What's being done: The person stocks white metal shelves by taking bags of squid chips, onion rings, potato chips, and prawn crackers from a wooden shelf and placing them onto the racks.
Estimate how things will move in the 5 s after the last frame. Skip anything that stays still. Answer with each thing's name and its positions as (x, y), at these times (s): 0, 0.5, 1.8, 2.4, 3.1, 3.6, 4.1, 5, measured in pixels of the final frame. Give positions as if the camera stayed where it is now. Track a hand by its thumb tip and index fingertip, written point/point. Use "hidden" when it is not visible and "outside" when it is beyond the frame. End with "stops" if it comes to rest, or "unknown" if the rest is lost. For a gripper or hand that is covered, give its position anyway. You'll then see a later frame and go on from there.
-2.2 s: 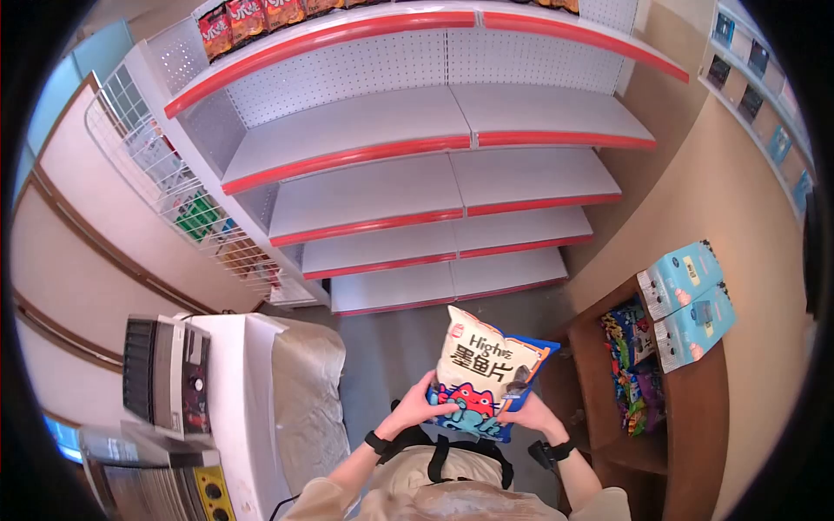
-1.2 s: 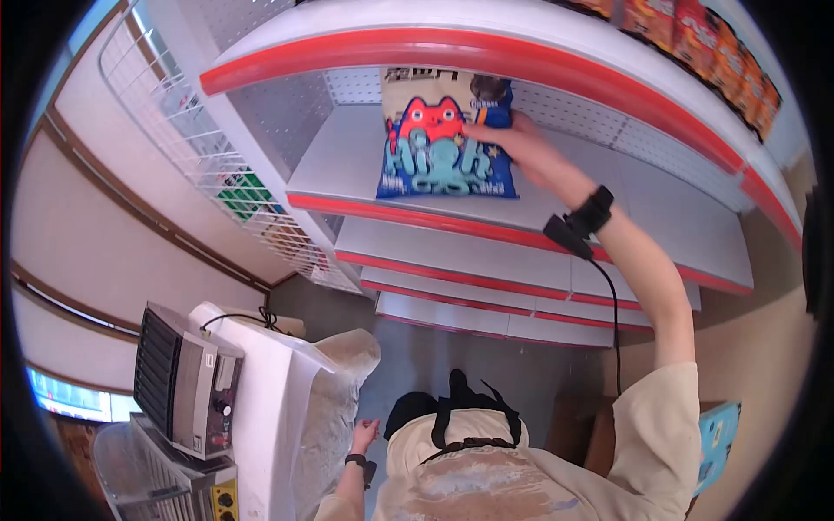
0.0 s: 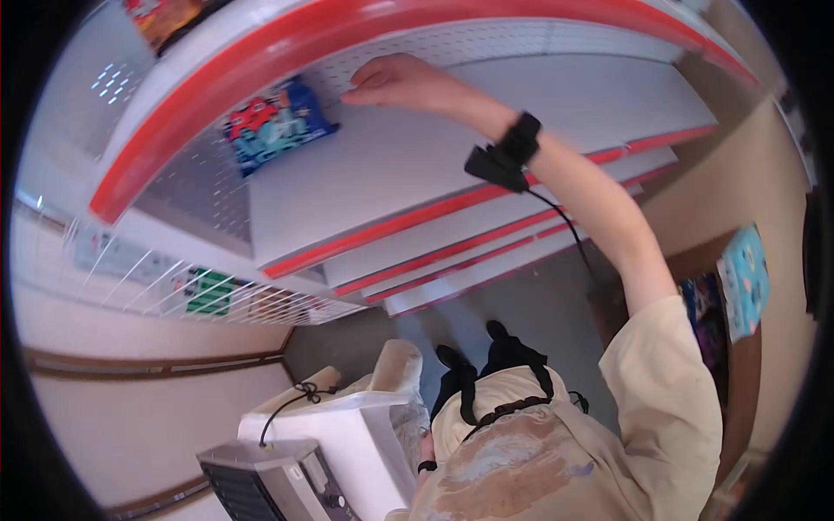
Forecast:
blue and cream squid chips bag: hidden (712, 296) (691, 290) (694, 318) (687, 351) (652, 346) (641, 282) (397, 48)
left hand: (428, 429)/(432, 428) (437, 412)/(439, 413) (564, 382)/(558, 382) (586, 373)/(580, 370) (645, 380)/(622, 349) (614, 384)/(594, 370) (581, 363)/(565, 331) (440, 396)/(439, 399)
right hand: (349, 108)/(362, 87) (605, 335)/(606, 327) (712, 315)/(715, 305) (695, 353)/(693, 345) (685, 356)/(674, 343) (675, 347)/(638, 335) (653, 298)/(646, 269) (419, 25)/(415, 21)

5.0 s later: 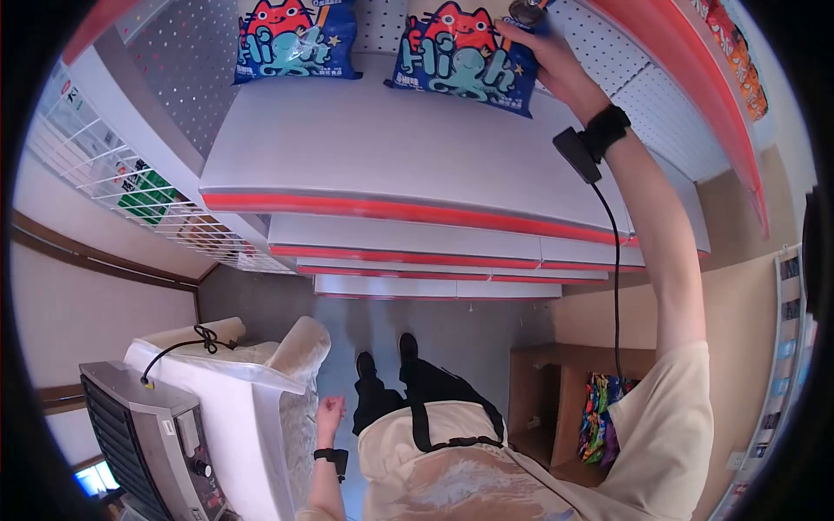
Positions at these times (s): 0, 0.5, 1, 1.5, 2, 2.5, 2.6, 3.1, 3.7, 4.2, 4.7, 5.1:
blue and cream squid chips bag: (294, 29) (294, 29) (294, 29) (286, 29) (295, 29) (362, 37) stops
blue and cream squid chips bag: (467, 36) (443, 30) (461, 35) stops
blue and cream squid chips bag: hidden hidden hidden hidden hidden (625, 393) (625, 393) (625, 393) (620, 385) (621, 389) (572, 435) (580, 450)
left hand: (341, 398)/(339, 400) (331, 409)/(331, 410) (330, 408)/(330, 409) (329, 427)/(331, 428) (326, 431)/(326, 432) (334, 411)/(332, 412) (340, 406)/(340, 408) (458, 398)/(453, 398) (503, 425)/(501, 422) (507, 406)/(505, 403) (542, 429)/(534, 405) (542, 444)/(540, 423)
right hand: (504, 26)/(499, 21) (490, 23)/(475, 10) (505, 70)/(531, 85) (290, 35)/(271, 12) (309, 75)/(292, 45) (533, 384)/(537, 376) (522, 420)/(527, 414) (587, 428)/(591, 430) (624, 398)/(617, 401) (623, 406)/(621, 403) (554, 458)/(557, 448) (573, 454)/(575, 439)

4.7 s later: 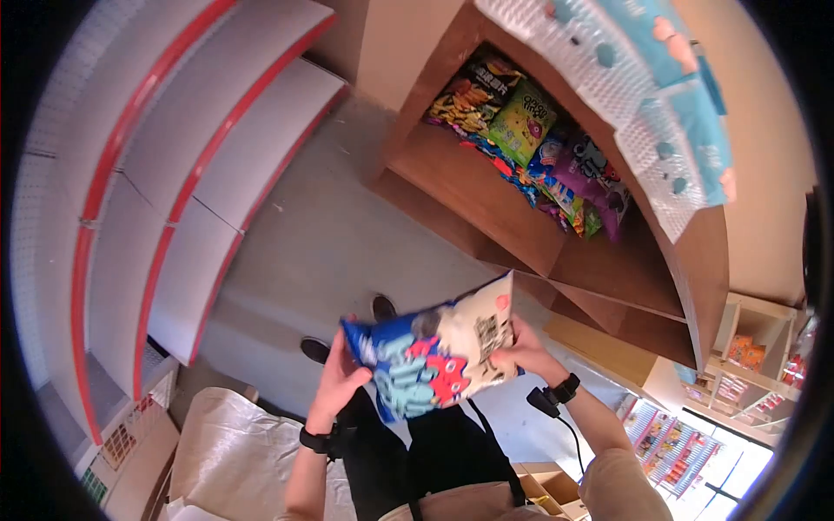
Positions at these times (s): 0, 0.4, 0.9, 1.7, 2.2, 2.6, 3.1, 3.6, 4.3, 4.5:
blue and cream squid chips bag: (437, 352) (408, 455) (365, 411) hidden hidden hidden hidden hidden hidden hidden
left hand: (373, 371)/(346, 316) (331, 463)/(303, 413) (341, 487)/(309, 462) (223, 440)/(198, 397) (317, 399)/(322, 398) (337, 392)/(340, 390) (320, 397)/(325, 394) (335, 401)/(338, 398) (305, 412)/(308, 410) (299, 410)/(303, 408)
right hand: (493, 349)/(495, 311) (464, 410)/(455, 354) (511, 402)/(436, 371) unknown

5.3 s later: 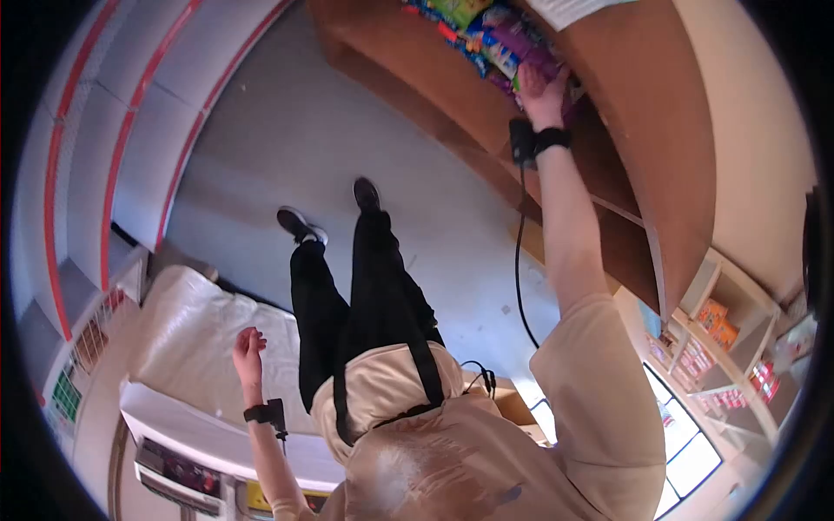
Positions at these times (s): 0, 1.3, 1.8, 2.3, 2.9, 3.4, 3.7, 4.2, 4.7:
purple and white squid chips bag: (532, 55) (214, 276) (176, 282) (140, 398) hidden hidden hidden hidden hidden
left hand: (251, 334)/(254, 331) (264, 314)/(219, 261) (240, 313)/(189, 242) (215, 350)/(141, 252) (133, 317)/(120, 288) (203, 291)/(210, 286) (248, 291)/(257, 290) (241, 286)/(247, 283) (232, 280)/(236, 277)
right hand: (568, 67)/(534, 66) (310, 222)/(295, 184) (283, 182)/(286, 139) (260, 266)/(281, 143) unknown

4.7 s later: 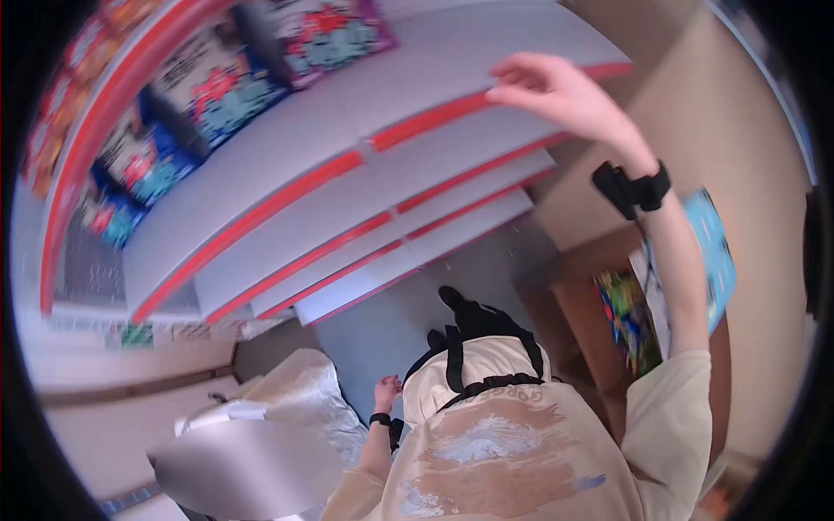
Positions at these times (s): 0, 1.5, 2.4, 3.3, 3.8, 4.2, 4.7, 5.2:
green onion rings bag: hidden (662, 368) (670, 371) (607, 387) (548, 387) (509, 403) (506, 408) (516, 408)
green onion rings bag: (641, 318) (641, 318) (641, 318) (641, 318) (641, 318) (628, 313) (610, 307) (618, 333)
left hand: (395, 375)/(396, 376) (485, 427)/(480, 424) (484, 425)/(481, 422) (535, 417)/(534, 407) (542, 394)/(534, 381) (503, 410)/(491, 400) (502, 416)/(489, 406) (515, 414)/(499, 403)
right hand: (499, 94)/(499, 81) (597, 352)/(600, 348) (674, 391)/(663, 376) (603, 409)/(609, 401) (562, 409)/(569, 393) (630, 321)/(635, 316) (622, 317)/(624, 316) (620, 342)/(618, 337)

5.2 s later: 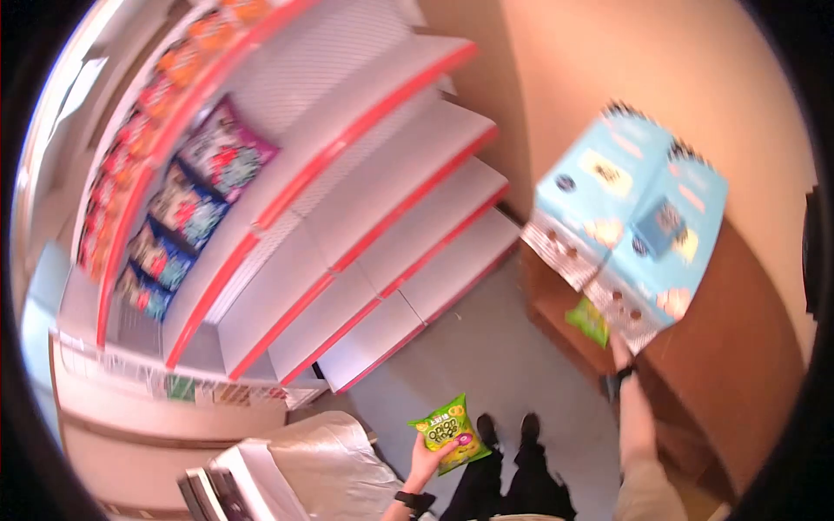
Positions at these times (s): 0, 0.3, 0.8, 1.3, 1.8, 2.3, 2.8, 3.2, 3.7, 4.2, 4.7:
green onion rings bag: (450, 435) (440, 439) (373, 367) (325, 324) (311, 356) (280, 403) (289, 426) (300, 429) (298, 428) (280, 409) (250, 357)
green onion rings bag: (589, 320) (558, 389) (410, 334) (348, 291) (314, 307) (273, 329) (227, 325) (224, 322) hidden hidden hidden
left hand: (455, 443)/(440, 430) (450, 444)/(430, 430) (385, 372)/(376, 355) (338, 327)/(338, 316) (323, 358)/(318, 356) (292, 407)/(289, 405) (299, 432)/(297, 431) (309, 436)/(306, 434) (307, 435)/(305, 432) (288, 418)/(285, 414) (282, 410)/(284, 402)
right hand: (603, 330)/(605, 324) (575, 397)/(577, 389) (449, 348)/(453, 326) (376, 308)/(383, 284) (342, 322)/(340, 308) (283, 334)/(291, 320) (231, 323)/(234, 316) (237, 314)/(242, 310) (237, 301)/(241, 303) (258, 375)/(258, 358) (253, 369)/(261, 355)

